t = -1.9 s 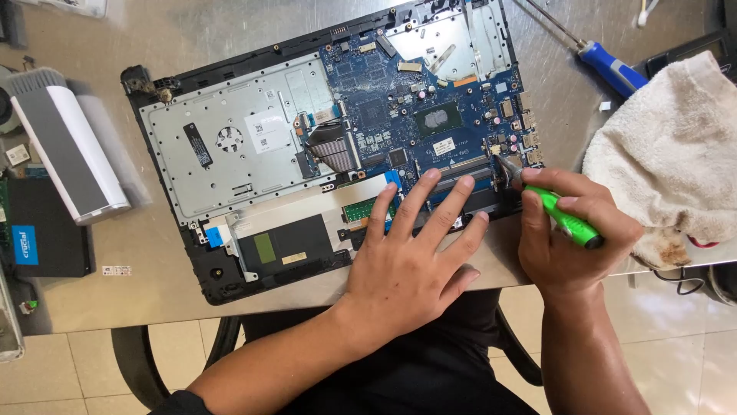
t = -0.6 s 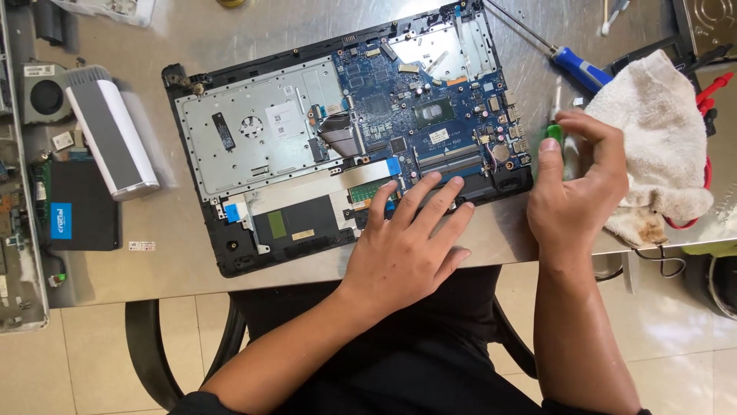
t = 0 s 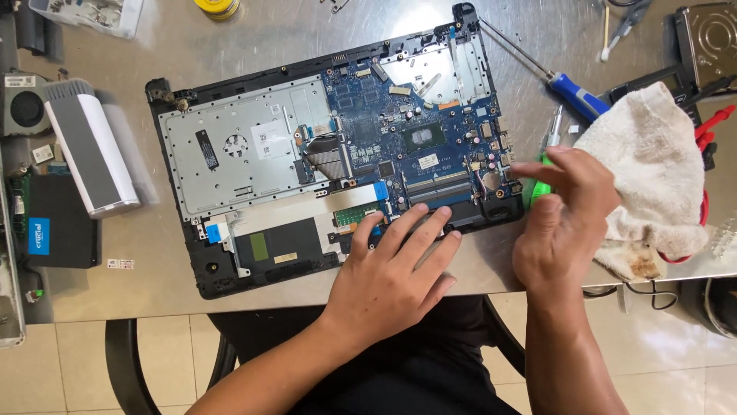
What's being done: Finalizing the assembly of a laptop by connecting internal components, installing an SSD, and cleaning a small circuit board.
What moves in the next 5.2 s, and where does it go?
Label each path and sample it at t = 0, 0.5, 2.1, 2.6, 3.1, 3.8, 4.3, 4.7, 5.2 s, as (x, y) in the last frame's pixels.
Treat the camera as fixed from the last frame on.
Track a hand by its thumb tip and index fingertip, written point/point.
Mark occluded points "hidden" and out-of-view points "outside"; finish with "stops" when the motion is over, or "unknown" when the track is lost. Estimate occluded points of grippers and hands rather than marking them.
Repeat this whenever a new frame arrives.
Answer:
open laptop chassis with blue motherboard: (340, 152) (340, 152) (363, 222) (335, 263) (344, 253) (310, 308) (406, 279) (417, 280) (363, 267)
left hand: (450, 273)/(454, 235) (445, 285)/(457, 266) (238, 347)/(277, 320) (256, 360)/(289, 346) (153, 302)/(222, 302) (203, 410)/(256, 357) (306, 346)/(358, 335) (331, 304)/(345, 314) (220, 369)/(273, 298)
right hand: (551, 197)/(550, 154) (509, 222)/(511, 180) (497, 141)/(524, 135) (425, 347)/(436, 331) (411, 349)/(392, 336) outside/(403, 372) (450, 414)/(480, 364) (518, 397)/(517, 360) (484, 300)/(484, 293)

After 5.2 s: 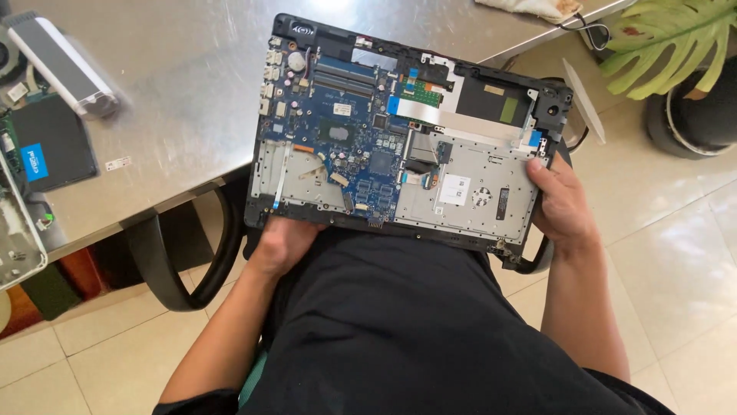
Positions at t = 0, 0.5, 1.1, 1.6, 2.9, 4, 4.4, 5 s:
open laptop chassis with blue motherboard: (409, 138) (390, 153) (405, 162) (410, 161) (383, 153) (395, 153) (406, 162) (389, 163)
left hand: (281, 240)/(318, 179) (265, 208)/(278, 203) (263, 197)/(280, 210) (274, 193)/(290, 206) (255, 216)/(317, 208) (262, 214)/(323, 203) (266, 196)/(306, 196) (268, 174)/(287, 168)
right hand: (532, 157)/(530, 152) (500, 117)/(494, 121) (489, 117)/(484, 108) (520, 135)/(518, 134) (347, 223)/(338, 183) (324, 223)/(311, 148) (330, 223)/(316, 151) (269, 170)/(251, 130)

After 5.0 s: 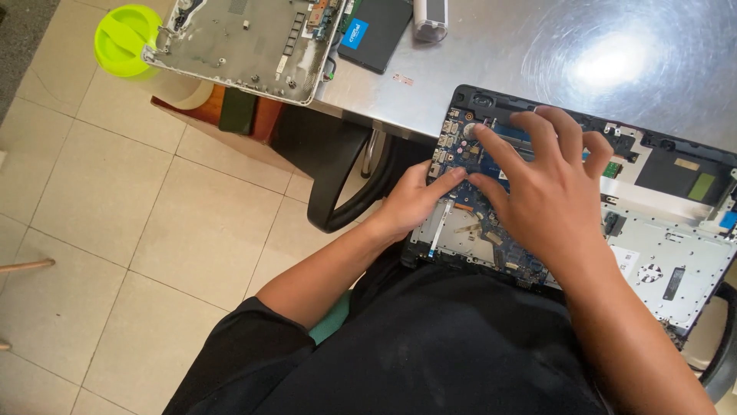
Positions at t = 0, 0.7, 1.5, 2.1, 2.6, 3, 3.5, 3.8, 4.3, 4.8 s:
open laptop chassis with blue motherboard: (582, 213) (579, 212) (581, 197) (593, 204) (574, 208) (586, 202) stops
left hand: (460, 170)/(470, 167) (461, 170)/(469, 168) (420, 155)/(418, 147) (493, 77)/(506, 59) (493, 79)/(507, 64) (518, 99)/(516, 81) stops
right hand: (472, 172)/(481, 132) (469, 165)/(480, 133) (597, 193)/(639, 148) outside outside (576, 172)/(602, 164) (564, 172)/(584, 165) (573, 172)/(588, 169) (573, 172)/(588, 166) (714, 175)/(729, 170)

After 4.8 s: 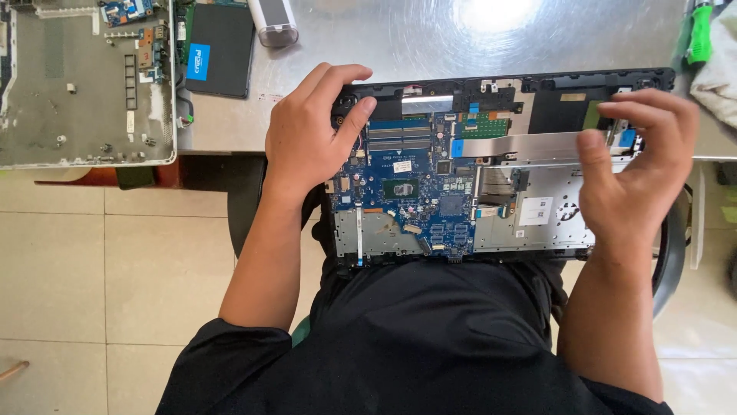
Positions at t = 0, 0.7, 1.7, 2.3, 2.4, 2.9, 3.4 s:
open laptop chassis with blue motherboard: (484, 171) (484, 174) (485, 189) (506, 181) (508, 181) (498, 168) (483, 183)
left hand: (369, 98)/(369, 76) (367, 109)/(357, 70) (355, 225)/(355, 193) (349, 216)/(349, 197) (351, 216)/(352, 201) (355, 211)/(350, 188) (374, 232)/(348, 241)
right hand: (586, 126)/(602, 112) (639, 210)/(623, 219) (633, 214)/(618, 230) (639, 223)/(623, 228) (637, 223)/(623, 227) (622, 216)/(619, 223) (643, 158)/(641, 173)

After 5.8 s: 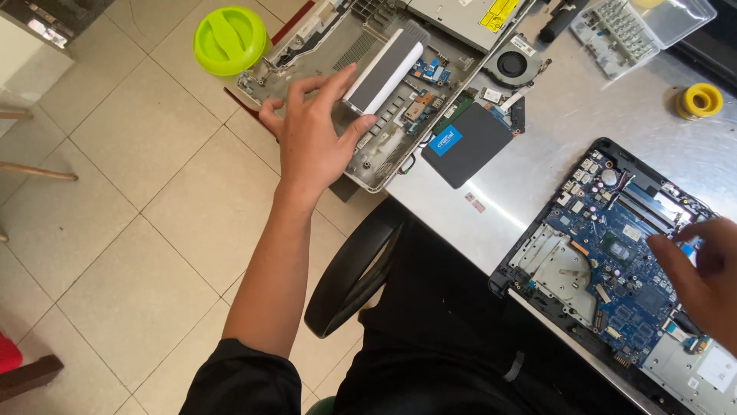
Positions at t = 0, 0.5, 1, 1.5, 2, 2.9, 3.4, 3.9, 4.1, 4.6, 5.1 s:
black Crucial SSD with blue label: (466, 145) (466, 145) (475, 148) (479, 154) (474, 181) (473, 179) (474, 181) stops
small blue circuit board with short ribbon cable: (431, 71) (431, 71) (431, 71) (431, 71) (431, 71) (429, 68) (472, 64) (648, 314) outside outside outside
small black plastic bracket: (518, 114) (518, 114) (530, 120) (527, 115) (524, 111) (533, 111) stops
left hand: (377, 115)/(355, 70) (445, 151)/(436, 106) (481, 171)/(482, 131) (488, 167)/(481, 142) (485, 202)/(475, 181) (468, 207)/(461, 185) (471, 218)/(463, 187) (660, 380)/(659, 317) outside outside outside
right hand: (650, 243)/(676, 246) (539, 129)/(524, 114) (531, 122)/(523, 100) (523, 112)/(523, 100) (548, 134)/(518, 120) (437, 83)/(445, 59) (492, 81)/(497, 58) (718, 400)/outside outside outside outside

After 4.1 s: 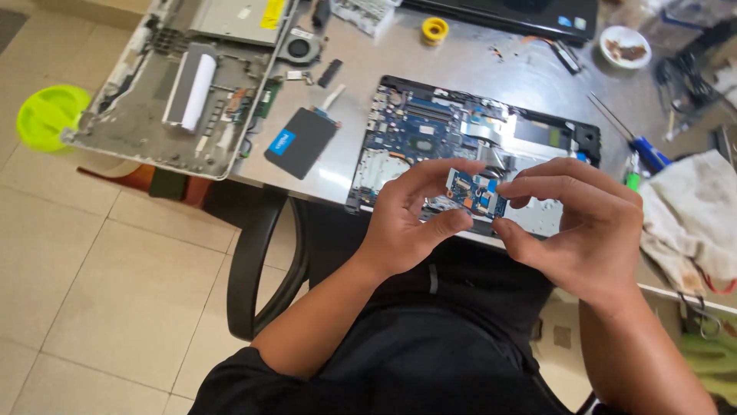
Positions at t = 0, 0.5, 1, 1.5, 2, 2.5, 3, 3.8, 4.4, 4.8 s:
small blue circuit board with short ribbon cable: (476, 194) (542, 289) (561, 319) (550, 332) (525, 285) (457, 260) (551, 182) (412, 76) (354, 92) (369, 93)
small circuit board with USB port and card reader: (238, 106) (238, 106) (238, 106) (238, 106) (238, 106) (238, 106) (238, 106) (236, 105) (237, 83) (323, 90)
left hand: (468, 218)/(474, 170) (540, 306)/(543, 277) (530, 305)/(536, 299) (514, 314)/(520, 315) (498, 287)/(499, 261) (442, 273)/(431, 249) (429, 257)/(422, 238) (231, 127)/(240, 92) (237, 112)/(229, 37) (238, 92)/(290, 13)
right hand: (493, 213)/(503, 191) (555, 310)/(567, 285) (592, 325)/(599, 337) (580, 337)/(590, 347) (545, 295)/(562, 294) (469, 273)/(484, 249) (564, 190)/(583, 174) (424, 69)/(424, 46) (361, 80)/(356, 72) (390, 94)/(382, 65)

